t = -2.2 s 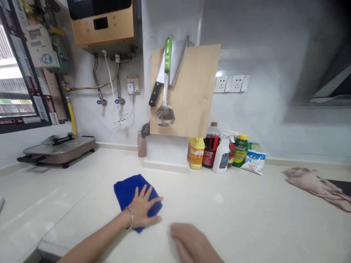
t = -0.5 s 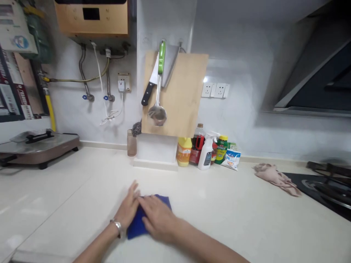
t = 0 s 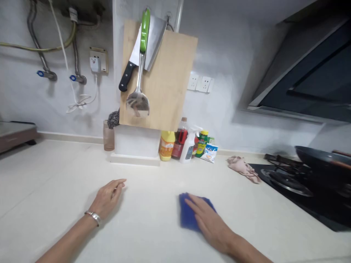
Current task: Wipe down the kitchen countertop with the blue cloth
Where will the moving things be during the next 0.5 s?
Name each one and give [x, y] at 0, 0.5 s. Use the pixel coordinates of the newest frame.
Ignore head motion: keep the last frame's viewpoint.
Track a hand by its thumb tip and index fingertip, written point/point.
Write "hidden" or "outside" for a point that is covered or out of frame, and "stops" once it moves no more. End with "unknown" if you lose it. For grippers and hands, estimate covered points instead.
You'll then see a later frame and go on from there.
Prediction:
blue cloth: [196, 213] [213, 176]
right hand: [197, 218]/[188, 202] [208, 171]/[208, 168]

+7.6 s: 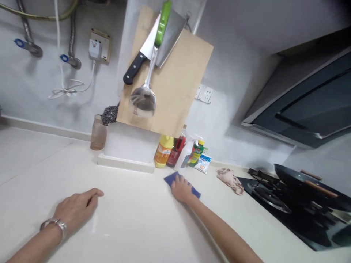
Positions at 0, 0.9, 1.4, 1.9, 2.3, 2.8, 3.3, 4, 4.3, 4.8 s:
blue cloth: [181, 186] [142, 190] [91, 179] [79, 225] [70, 251] [81, 237] [83, 196] outside outside outside
left hand: [94, 195]/[101, 196] [90, 191]/[98, 182] outside [66, 176]/[78, 171] [79, 197]/[90, 192] [120, 233]/[109, 209] [106, 196]/[108, 183] outside outside outside/[89, 248]
right hand: [173, 182]/[177, 177] [132, 190]/[137, 178] [77, 182]/[86, 169] [43, 243]/[55, 210] [87, 240]/[76, 227] [150, 210]/[142, 208] [155, 210]/[148, 209] [153, 215]/[143, 215] [151, 222]/[140, 220] [150, 221]/[139, 219]

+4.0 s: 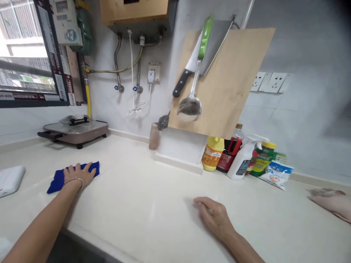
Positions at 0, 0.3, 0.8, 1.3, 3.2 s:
blue cloth: [73, 177] [76, 193] [133, 227] [144, 210] [131, 154]
left hand: [95, 168]/[89, 163] [100, 183]/[94, 175] [157, 239]/[157, 210] [159, 226]/[166, 204] [142, 152]/[140, 149]
right hand: [203, 205]/[194, 203] [202, 210]/[192, 205] [200, 209]/[191, 205] [200, 211]/[191, 209] [196, 210]/[187, 207]

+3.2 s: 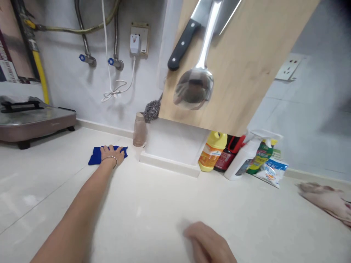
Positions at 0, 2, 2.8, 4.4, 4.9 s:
blue cloth: [108, 154] outside [218, 198] outside [332, 234]
right hand: [199, 241]/[186, 239] outside [212, 187]/[220, 186] outside [317, 219]/[333, 221]

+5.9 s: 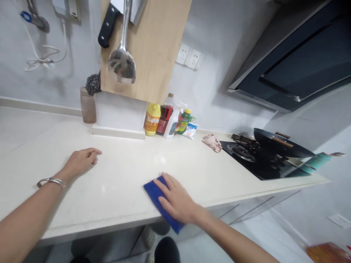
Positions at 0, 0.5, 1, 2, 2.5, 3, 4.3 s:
blue cloth: [165, 202] [200, 206] [136, 189] [77, 157] [120, 187] [109, 183] [61, 152]
left hand: [97, 154]/[101, 156] [92, 157]/[99, 157] [50, 155]/[62, 153] [42, 152]/[46, 144] [36, 151]/[45, 146] [37, 152]/[47, 145] [30, 151]/[33, 144]
right hand: [160, 200]/[156, 181] [196, 204]/[191, 187] [126, 185]/[123, 171] [65, 152]/[70, 144] [124, 196]/[116, 180] [114, 197]/[99, 185] [53, 154]/[55, 145]

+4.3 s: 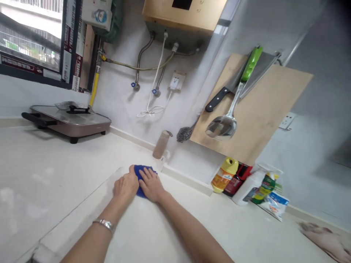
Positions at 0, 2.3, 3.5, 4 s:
blue cloth: [144, 180] [230, 210] [176, 223] [84, 181]
left hand: [132, 175]/[132, 167] [131, 174]/[130, 174] [197, 237]/[190, 210] [107, 179]/[101, 167]
right hand: [140, 181]/[140, 171] [223, 206]/[226, 200] [279, 262]/[262, 252] unknown

